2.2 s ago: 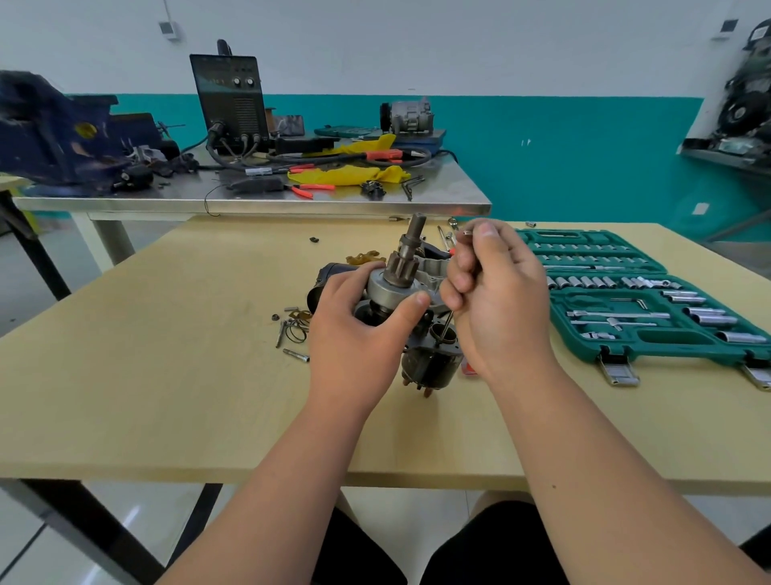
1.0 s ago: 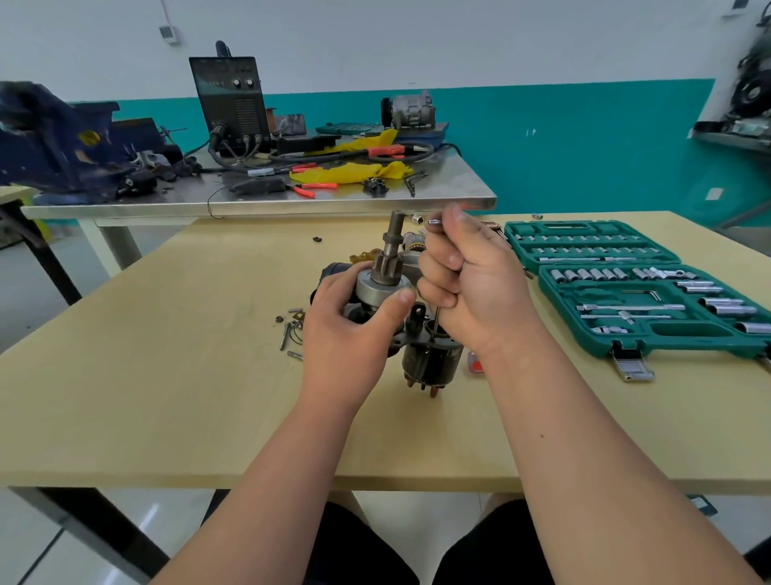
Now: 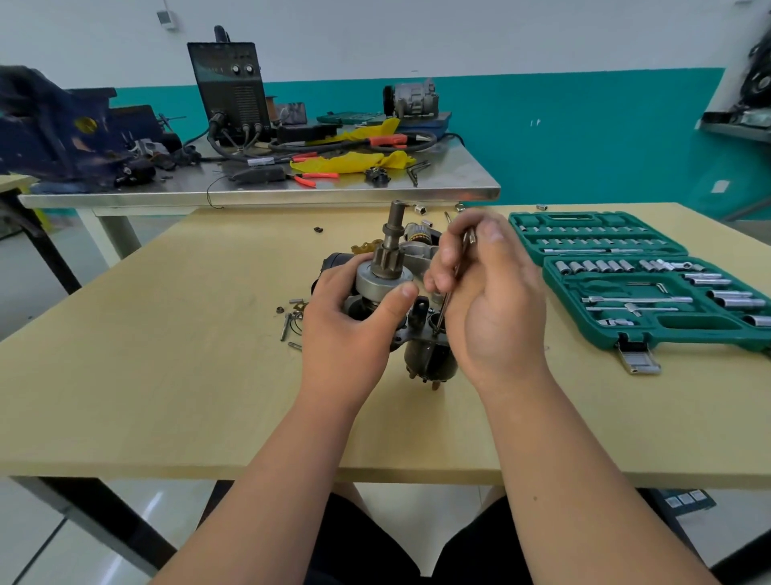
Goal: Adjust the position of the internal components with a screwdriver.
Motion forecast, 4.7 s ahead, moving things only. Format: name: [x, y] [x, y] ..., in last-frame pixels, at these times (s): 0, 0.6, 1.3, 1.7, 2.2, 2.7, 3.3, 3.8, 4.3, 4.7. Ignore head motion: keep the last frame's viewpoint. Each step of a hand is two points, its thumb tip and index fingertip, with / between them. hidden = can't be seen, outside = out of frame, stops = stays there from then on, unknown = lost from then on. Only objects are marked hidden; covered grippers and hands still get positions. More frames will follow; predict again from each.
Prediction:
starter motor assembly with pinion shaft and black solenoid: [404, 308] [396, 308] [407, 301] [412, 302] [408, 300] [402, 300] [411, 296] [418, 298] [419, 299] [425, 298]
silver L-shaped Allen wrench: [453, 280] [437, 277] [449, 275] [455, 272] [448, 268] [487, 338] hidden hidden hidden hidden
left hand: [413, 282]/[401, 250] [398, 279]/[383, 255] [417, 276]/[407, 246] [421, 276]/[410, 245] [413, 277]/[401, 247] [409, 276]/[394, 246] [422, 271]/[404, 239] [434, 278]/[421, 239] [441, 279]/[424, 237] [450, 281]/[433, 235]
right hand: [473, 221]/[448, 231] [471, 213]/[436, 221] [449, 207]/[431, 211] [455, 198]/[452, 227] [473, 202]/[437, 218] [469, 301]/[450, 290] [435, 313]/[430, 320] [428, 310]/[433, 313] [434, 322]/[438, 318] [437, 316]/[446, 318]

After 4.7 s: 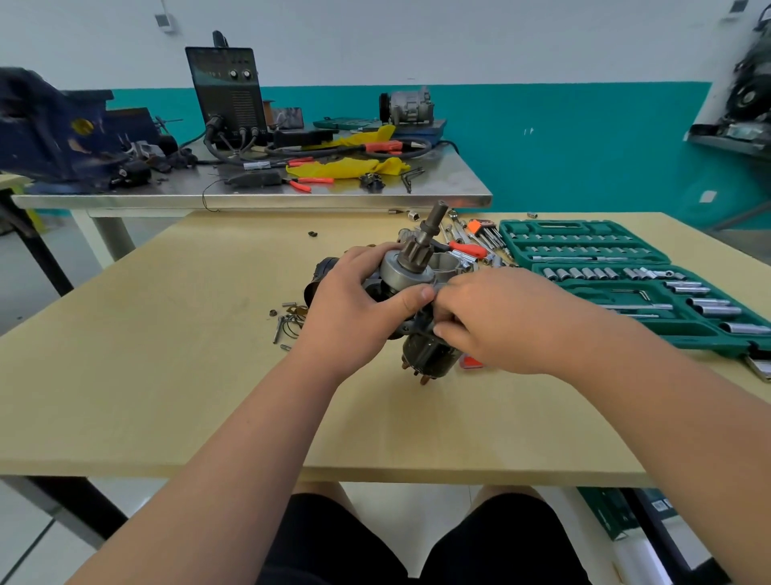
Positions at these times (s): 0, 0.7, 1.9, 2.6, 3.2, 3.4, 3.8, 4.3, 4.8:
right hand: [425, 320]/[434, 322] [420, 314]/[428, 311] [421, 320]/[448, 343] [424, 317]/[445, 332] [431, 323]/[433, 329] stops

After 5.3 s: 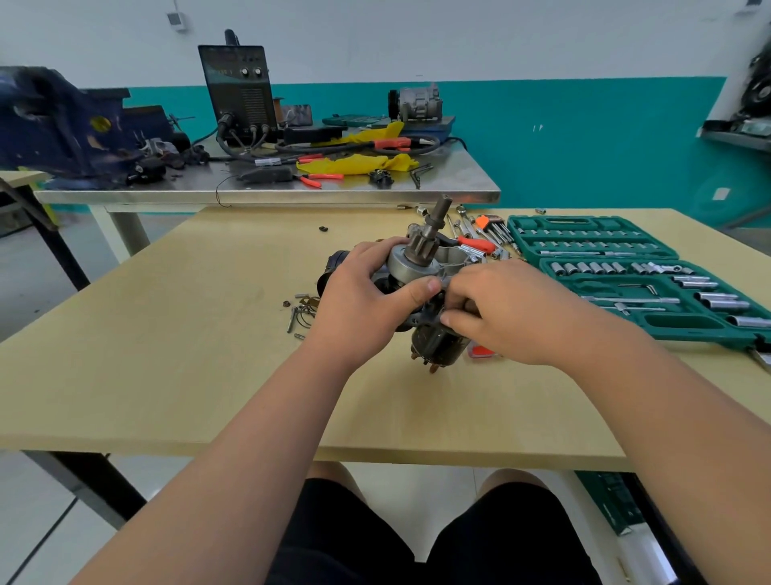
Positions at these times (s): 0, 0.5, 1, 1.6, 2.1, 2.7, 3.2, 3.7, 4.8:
starter motor assembly with pinion shaft and black solenoid: [420, 296] [423, 296] [423, 296] [423, 297] [422, 294] [424, 297] [404, 296] [382, 315] [390, 309]
left hand: [437, 279]/[420, 242] [441, 279]/[426, 239] [440, 280]/[427, 239] [443, 280]/[425, 239] [442, 280]/[427, 240] [443, 280]/[423, 240] [410, 269]/[402, 259] [356, 269]/[371, 292] [381, 298]/[383, 287]
right hand: [434, 308]/[446, 318] [444, 309]/[435, 314] [430, 307]/[452, 318] [431, 305]/[453, 317] [439, 308]/[448, 310] [436, 306]/[449, 310] [458, 295]/[450, 300] [410, 330]/[403, 295] [419, 317]/[407, 309]

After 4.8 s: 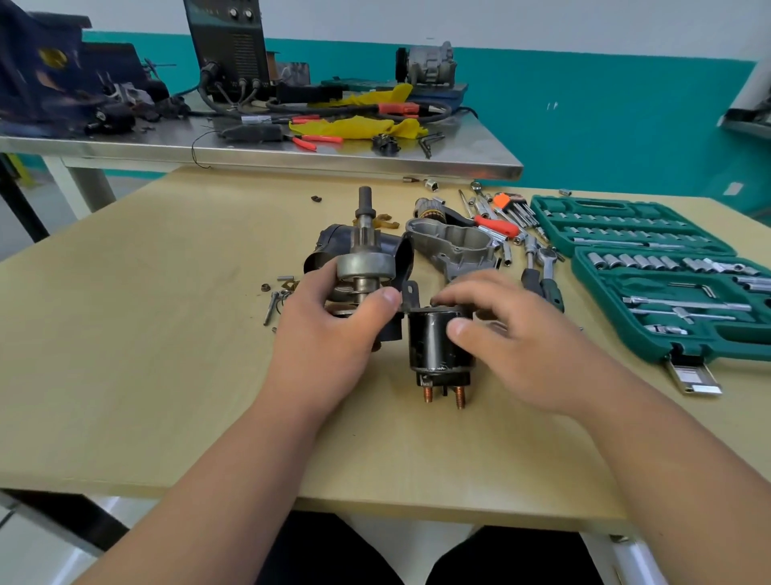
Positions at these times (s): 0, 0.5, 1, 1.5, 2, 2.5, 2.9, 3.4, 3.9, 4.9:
starter motor assembly with pinion shaft and black solenoid: [400, 306] [404, 306] [404, 306] [429, 294] [460, 300] [462, 301] stops
left hand: [390, 291]/[392, 275] [399, 292]/[399, 260] [399, 292]/[398, 258] [443, 310]/[403, 227] [474, 331]/[436, 225] [478, 333]/[436, 229] [490, 342]/[467, 227] [484, 339]/[448, 230] [490, 340]/[456, 227] [493, 344]/[453, 231]
right hand: [439, 318]/[424, 308] [414, 289]/[456, 299] [420, 301]/[446, 309] [459, 308]/[475, 325] [482, 313]/[504, 346] [491, 322]/[495, 346] [491, 320]/[524, 347] [502, 333]/[499, 346] [498, 334]/[499, 348] [503, 336]/[509, 357]

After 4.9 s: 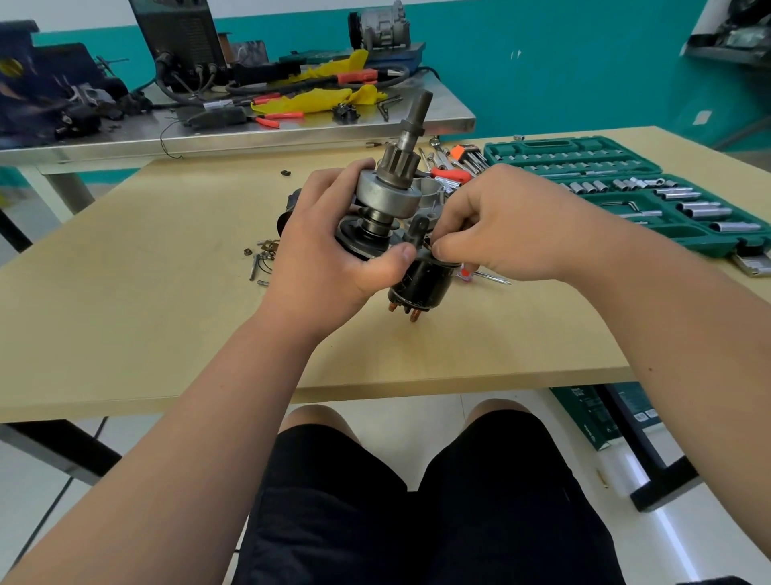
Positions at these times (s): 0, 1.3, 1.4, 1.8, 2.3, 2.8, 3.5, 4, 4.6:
left hand: [414, 245]/[381, 168] [412, 243]/[382, 167] [410, 242]/[378, 168] [414, 242]/[382, 167] [413, 243]/[381, 167] [412, 245]/[382, 168] [414, 243]/[384, 167] [402, 242]/[370, 167] [398, 241]/[372, 169]
right hand: [430, 246]/[432, 258] [411, 235]/[453, 262] [411, 235]/[445, 260] [420, 238]/[444, 259] [429, 241]/[442, 257] [419, 242]/[434, 253] [429, 239]/[452, 255] [417, 237]/[458, 258] [417, 243]/[426, 258]

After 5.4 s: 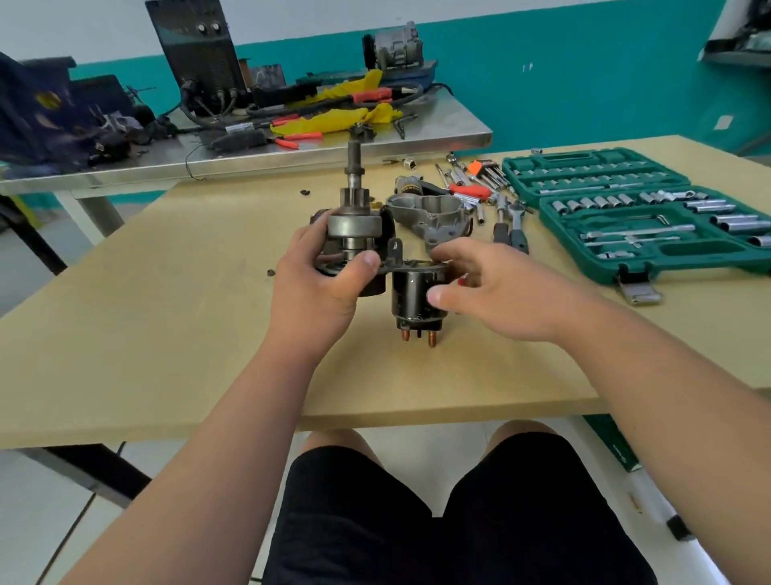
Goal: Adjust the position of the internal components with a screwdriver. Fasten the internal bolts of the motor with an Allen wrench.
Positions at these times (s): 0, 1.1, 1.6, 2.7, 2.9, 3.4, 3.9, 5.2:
starter motor assembly with pinion shaft and black solenoid: [382, 257] [378, 273] [387, 273] [398, 266] [394, 266] [398, 267] stops
silver L-shaped Allen wrench: hidden [502, 266] [502, 266] [502, 266] [502, 266] [502, 266] [496, 272] [414, 196]
left hand: [371, 251]/[366, 219] [400, 300]/[338, 214] [424, 334]/[397, 275] [430, 325]/[407, 265] [431, 323]/[403, 262] [433, 328]/[410, 268] stops
right hand: [423, 291]/[423, 251] [410, 297]/[409, 257] [417, 300]/[411, 263] [409, 250]/[447, 251] [401, 250]/[438, 255] [493, 246]/[496, 258] [495, 272]/[488, 271] [408, 192]/[404, 145]

